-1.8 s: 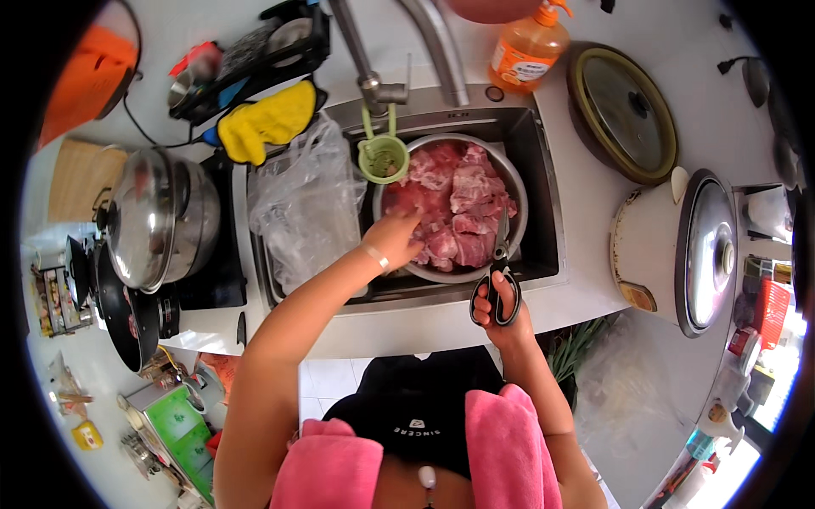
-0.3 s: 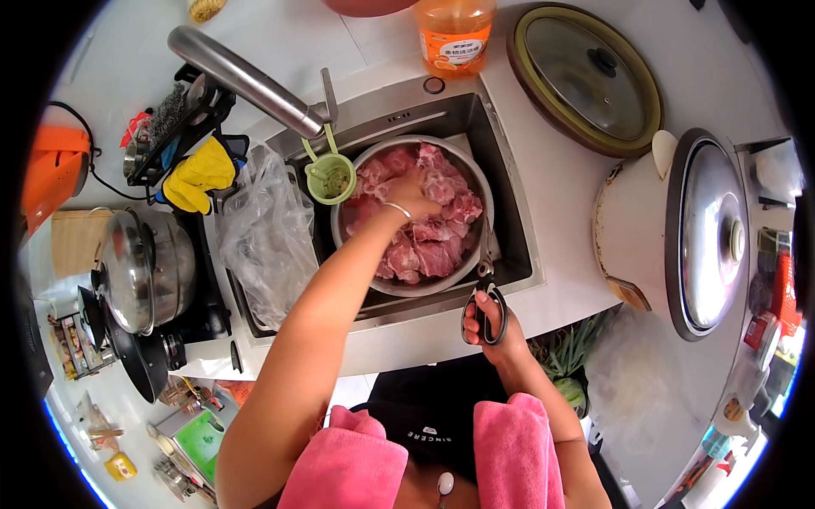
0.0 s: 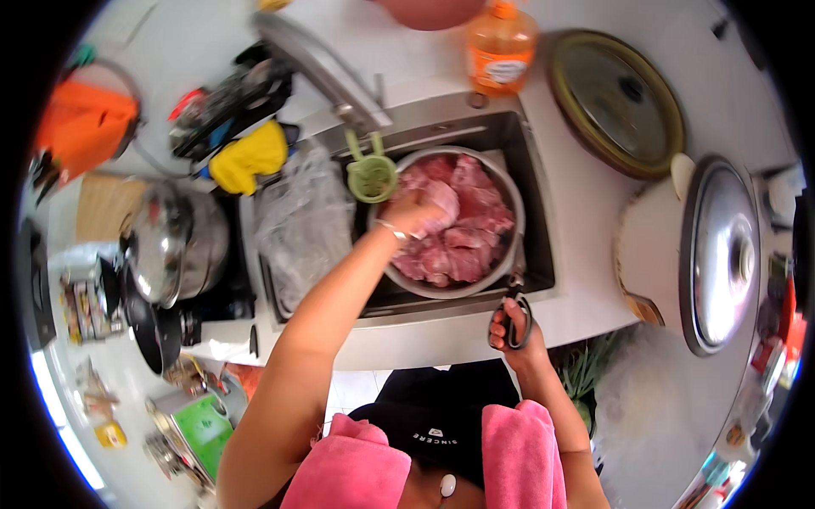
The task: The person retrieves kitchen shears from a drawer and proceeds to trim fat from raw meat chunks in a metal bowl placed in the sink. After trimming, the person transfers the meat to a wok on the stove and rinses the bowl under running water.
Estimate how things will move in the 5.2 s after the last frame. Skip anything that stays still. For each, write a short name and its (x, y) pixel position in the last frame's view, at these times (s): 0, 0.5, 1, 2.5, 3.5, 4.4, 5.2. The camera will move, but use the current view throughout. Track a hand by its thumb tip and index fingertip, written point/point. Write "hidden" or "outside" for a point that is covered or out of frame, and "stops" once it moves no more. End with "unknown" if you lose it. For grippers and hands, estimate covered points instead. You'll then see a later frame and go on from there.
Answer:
black-handled kitchen shears: (516, 293) (491, 292) (429, 292) (473, 282) (435, 270) (518, 280) (479, 274)
rounded raw meat chunk: (437, 206) (176, 303) (149, 321) hidden hidden hidden hidden
large fatty raw meat chunk: hidden hidden hidden (415, 188) (416, 217) (444, 252) (141, 320)
left hand: (442, 218)/(442, 202) (166, 336)/(164, 291) (126, 334)/(132, 329) (398, 180)/(403, 169) (398, 208)/(400, 188) (415, 249)/(420, 232) (174, 316)/(174, 310)
right hand: (514, 299)/(505, 318) (498, 283)/(486, 302) (430, 290)/(426, 303) (480, 288)/(460, 316) (449, 261)/(425, 294) (537, 272)/(516, 282) (495, 271)/(471, 291)

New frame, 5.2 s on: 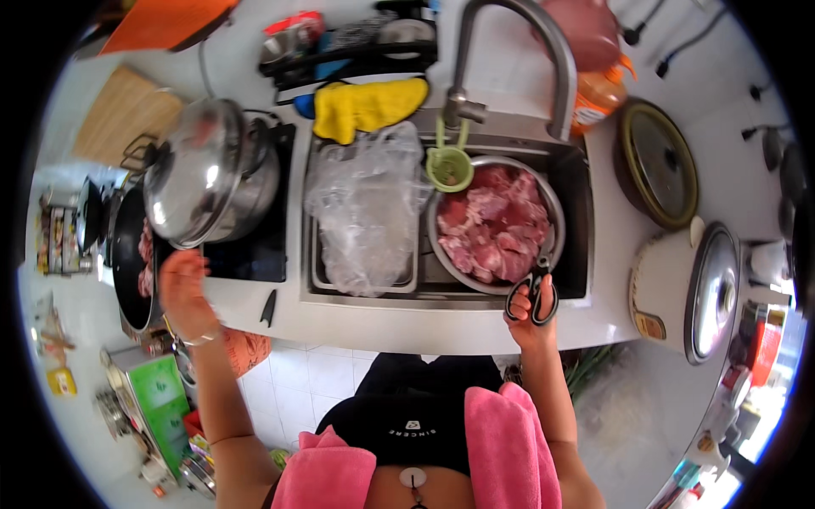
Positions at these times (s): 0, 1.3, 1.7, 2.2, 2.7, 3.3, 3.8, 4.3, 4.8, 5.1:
black-handled kitchen shears: (537, 276) (548, 291) (537, 285) (528, 288) (568, 291) (564, 306) (551, 297) (535, 296) (530, 293) (551, 291)
pink raw meat chunk: hidden (509, 253) (250, 276) (151, 261) hidden hidden hidden hidden hidden hidden
long raw meat chunk: hidden hidden hidden hidden hidden (492, 189) (494, 214) (254, 241) (144, 236) hidden
left hand: (192, 263)/(193, 256) (510, 272)/(500, 249) (236, 310)/(248, 273) (146, 264)/(154, 246) (511, 228)/(513, 214) (500, 206)/(500, 191) (486, 234)/(484, 225) (251, 296)/(257, 231) (131, 264)/(135, 254) (459, 265)/(465, 236)
right hand: (551, 276)/(528, 289) (556, 285)/(544, 298) (549, 274)/(535, 290) (530, 279)/(518, 291) (571, 293)/(555, 305) (563, 309)/(549, 324) (548, 297)/(538, 309) (544, 287)/(534, 298) (531, 284)/(524, 292) (553, 291)/(541, 302)

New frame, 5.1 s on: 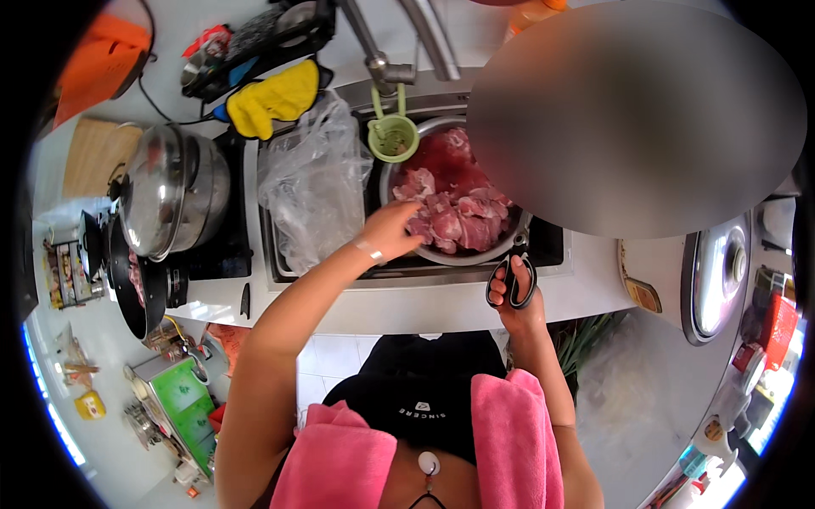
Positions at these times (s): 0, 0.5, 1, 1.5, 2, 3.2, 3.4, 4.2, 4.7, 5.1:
black-handled kitchen shears: (517, 256) (536, 269) (532, 264) (521, 258) (491, 259) (514, 274) (499, 276) (464, 241) (478, 236) (495, 237)
thick fat-edged raw meat chunk: hidden (481, 222) (472, 220) (475, 218) (450, 170) (475, 188) (468, 178) (445, 192) (453, 182) (455, 186)
left hand: (415, 236)/(418, 205) (474, 234)/(496, 211) (456, 226)/(472, 208) (461, 225)/(464, 206) (438, 197)/(427, 175) (485, 196)/(478, 182) (468, 186)/(460, 170) (437, 205)/(434, 167) (446, 202)/(442, 165) (446, 208)/(445, 169)
right hand: (519, 255)/(507, 269) (537, 272)/(522, 290) (529, 264)/(515, 284) (519, 258)/(505, 277) (508, 265)/(468, 287) (520, 279)/(489, 297) (511, 281)/(470, 306) (488, 244)/(434, 270) (491, 239)/(464, 265) (514, 238)/(485, 259)

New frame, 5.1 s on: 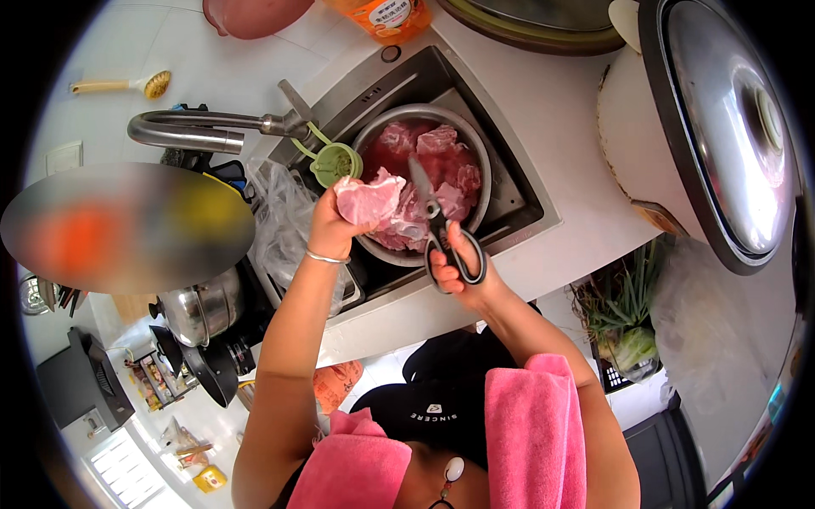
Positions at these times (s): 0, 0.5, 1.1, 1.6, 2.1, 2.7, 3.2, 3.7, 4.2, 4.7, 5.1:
black-handled kitchen shears: (438, 227) (401, 268) (394, 247) (412, 263) (457, 244) (457, 241) (465, 231) (535, 239) (456, 252) (419, 262) (413, 262)
thick fat-edged raw meat chunk: (369, 199) (341, 183) (349, 202) (364, 208) (348, 219) (182, 400) (184, 374) hidden hidden hidden hidden
raw meat chunk with white gristle: hidden hidden hidden hidden hidden hidden hidden (437, 181) (402, 181) (379, 199) (384, 229)
left hand: (378, 221)/(363, 183) (354, 190)/(339, 171) (354, 196)/(350, 183) (369, 203)/(369, 192) (346, 227)/(355, 204) (190, 394)/(187, 383) (239, 328)/(237, 320) (439, 201)/(428, 160) (387, 196)/(394, 186) (356, 226)/(372, 194) (363, 235)/(374, 209)
right hand: (458, 219)/(439, 253) (421, 265)/(390, 314) (403, 243)/(382, 284) (417, 260)/(411, 296) (467, 244)/(456, 278) (465, 223)/(455, 254) (476, 225)/(465, 252) (536, 244)/(518, 271) (474, 250)/(453, 296) (426, 265)/(419, 305) (417, 263)/(416, 300)

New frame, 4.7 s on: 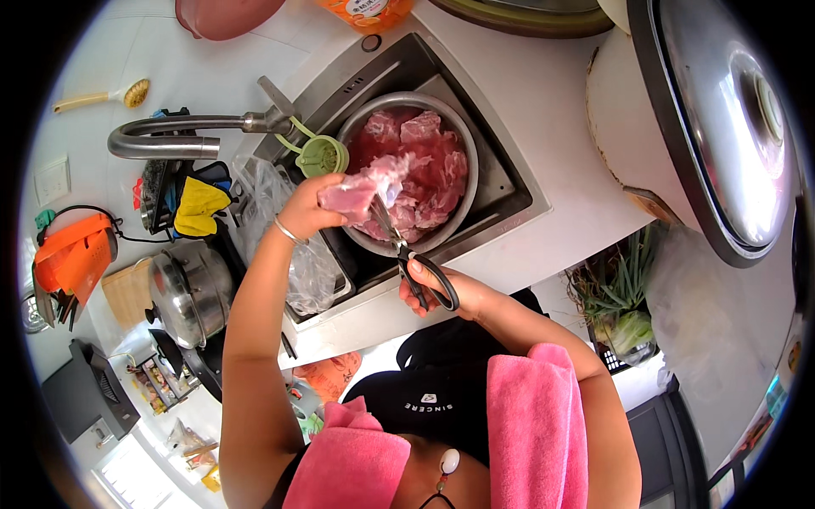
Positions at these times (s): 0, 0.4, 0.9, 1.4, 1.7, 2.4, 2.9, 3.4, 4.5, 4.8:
black-handled kitchen shears: (406, 255) (400, 254) (411, 269) (417, 269) (414, 250) (399, 268) (416, 250) (435, 237) (478, 228) (460, 218)
raw meat chunk with white gristle: (364, 191) (372, 221) (376, 223) (371, 202) (361, 208) (345, 209) (374, 207) (364, 218) (378, 194) (282, 292)
left hand: (342, 220)/(357, 186) (348, 229)/(358, 202) (360, 227)/(362, 202) (354, 229)/(361, 189) (342, 229)/(352, 189) (333, 237)/(346, 193) (370, 234)/(378, 197) (365, 247)/(372, 212) (416, 198)/(415, 186) (332, 280)/(324, 233)
right hand: (413, 257)/(408, 297) (404, 256)/(405, 292) (422, 269)/(411, 308) (433, 269)/(410, 311) (435, 251)/(409, 297) (413, 261)/(402, 312) (427, 247)/(417, 287) (448, 232)/(437, 269) (503, 222)/(488, 241) (469, 214)/(459, 232)

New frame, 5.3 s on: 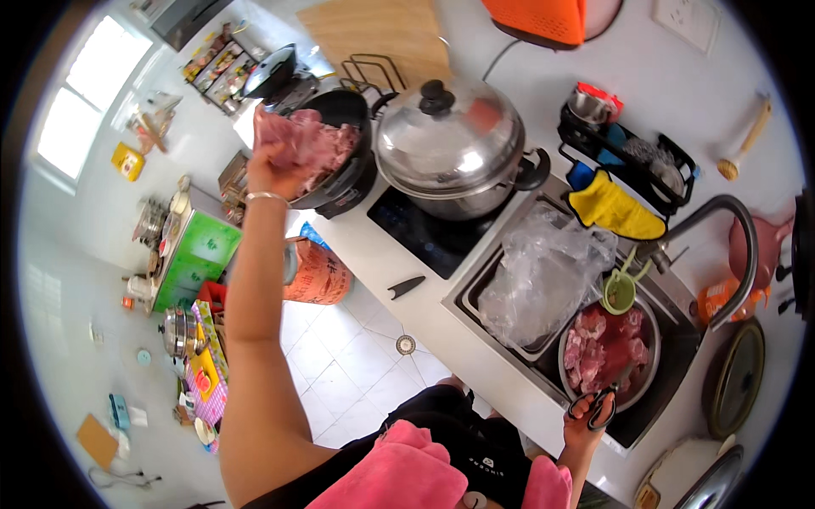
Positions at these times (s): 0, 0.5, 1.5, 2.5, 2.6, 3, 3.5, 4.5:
black-handled kitchen shears: (605, 394) (621, 417) (606, 416) (611, 410) (612, 412) (605, 426) (602, 430) (592, 407)
raw meat chunk with white gristle: (293, 143) (422, 194) hidden hidden hidden hidden hidden hidden
marbled raw meat chunk: hidden (609, 366) (613, 352) (430, 198) hidden hidden hidden hidden
flat fat-streaked raw meat chunk: hidden (597, 328) (597, 328) (597, 328) (597, 328) (593, 323) (585, 339) (634, 348)
left hand: (280, 147)/(285, 126) (558, 343)/(576, 327) (604, 342)/(618, 326) (536, 320)/(548, 307) (558, 351)/(572, 340) (556, 352)/(575, 340) (579, 336)/(587, 327) (635, 328)/(645, 339)
right hand: (614, 393)/(595, 397) (626, 417)/(609, 420) (609, 421)/(589, 424) (610, 411)/(594, 416) (613, 414)/(594, 419) (604, 426)/(584, 432) (601, 430)/(582, 437) (601, 417)/(563, 420)

